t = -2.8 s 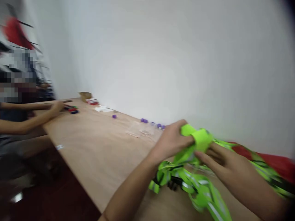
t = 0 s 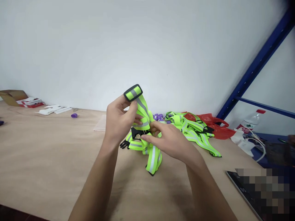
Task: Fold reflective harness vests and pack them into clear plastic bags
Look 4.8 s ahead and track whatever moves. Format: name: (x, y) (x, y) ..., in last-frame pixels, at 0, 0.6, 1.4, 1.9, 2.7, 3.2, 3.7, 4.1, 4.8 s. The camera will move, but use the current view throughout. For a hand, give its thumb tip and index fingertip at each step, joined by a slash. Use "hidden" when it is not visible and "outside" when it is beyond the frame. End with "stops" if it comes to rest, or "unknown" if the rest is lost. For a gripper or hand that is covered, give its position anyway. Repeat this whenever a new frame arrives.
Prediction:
neon green reflective harness vest: (144, 132) (142, 140) (153, 156) (151, 154) (141, 149) (131, 144) (154, 154) (165, 159) (174, 164)
left hand: (140, 101)/(140, 100) (134, 99)/(131, 112) (151, 122)/(162, 115) (164, 128)/(170, 102) (130, 91)/(124, 101) (53, 79)/(77, 75) (130, 102)/(126, 104) (148, 122)/(145, 121) (177, 146)/(187, 138)
right hand: (142, 135)/(148, 134) (162, 119)/(159, 121) (169, 118)/(180, 132) (182, 102)/(173, 118) (152, 146)/(152, 145) (163, 130)/(159, 133) (175, 114)/(171, 125) (176, 116)/(183, 128) (172, 117)/(161, 110)

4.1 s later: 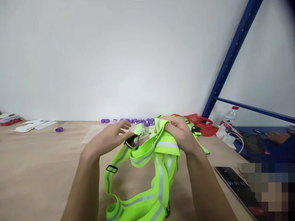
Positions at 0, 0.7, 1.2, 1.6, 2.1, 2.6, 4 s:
neon green reflective harness vest: (152, 166) (158, 171) (145, 173) (132, 174) (128, 179) hidden (152, 144)
left hand: (135, 130)/(132, 129) (159, 152)/(168, 143) (151, 136)/(149, 132) (135, 115)/(127, 117) (136, 117)/(131, 111) (137, 123)/(139, 119) (140, 117)/(140, 123)
right hand: (157, 123)/(166, 133) (154, 124)/(145, 117) (152, 119)/(146, 115) (138, 136)/(139, 131) (119, 178)/(121, 157) unknown

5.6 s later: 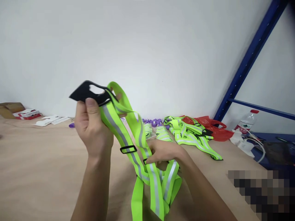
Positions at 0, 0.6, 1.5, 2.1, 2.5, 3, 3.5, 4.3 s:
neon green reflective harness vest: (143, 157) (150, 151) (165, 135) (179, 158) (191, 155) (192, 151) (187, 147) (163, 141)
right hand: (148, 163)/(151, 162) (176, 129)/(174, 126) (223, 97)/(187, 96) (226, 95)/(185, 97) (217, 99)/(174, 103) (218, 94)/(175, 104) (232, 94)/(199, 95) (180, 95)/(172, 96)

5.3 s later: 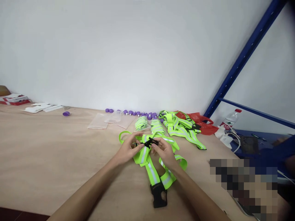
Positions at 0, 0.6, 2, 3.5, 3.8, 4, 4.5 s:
neon green reflective harness vest: (154, 157) (152, 158) (156, 160) (153, 137) (149, 125) (144, 166) (145, 164)
left hand: (143, 144)/(145, 134) (135, 146)/(129, 148) (136, 144)/(137, 142) (64, 72)/(66, 70) (64, 80)/(70, 69) (103, 176)/(114, 173) (112, 187)/(123, 172)
right hand: (151, 143)/(151, 142) (153, 145)/(154, 147) (149, 156)/(148, 148) (237, 95)/(241, 99) (249, 101)/(246, 96) (188, 186)/(173, 176) (165, 210)/(163, 198)

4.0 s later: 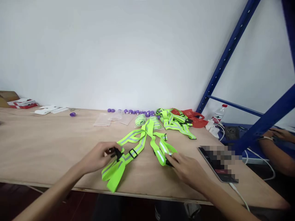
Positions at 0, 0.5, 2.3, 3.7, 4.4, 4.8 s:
neon green reflective harness vest: (143, 147) (144, 148) (151, 141) (159, 136) (165, 125) (162, 129)
left hand: (114, 153)/(121, 152) (120, 162)/(127, 154) (145, 132)/(144, 128) (153, 135)/(157, 133) (133, 104)/(132, 103) (112, 117)/(118, 116)
right hand: (177, 161)/(166, 155) (160, 180)/(159, 172) (167, 108)/(164, 102) unknown

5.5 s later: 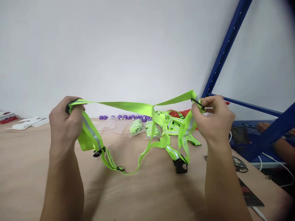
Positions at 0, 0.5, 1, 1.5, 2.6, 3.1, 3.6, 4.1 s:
neon green reflective harness vest: (147, 132) (147, 141) (145, 141) (144, 135) (161, 180) (153, 171) (150, 161) (154, 165)
left hand: (83, 107)/(86, 104) (71, 103)/(79, 105) (65, 110)/(76, 120) (47, 72)/(54, 79) unknown
right hand: (193, 105)/(199, 107) (191, 118)/(187, 118) (194, 105)/(192, 114) (220, 71)/(206, 82) unknown

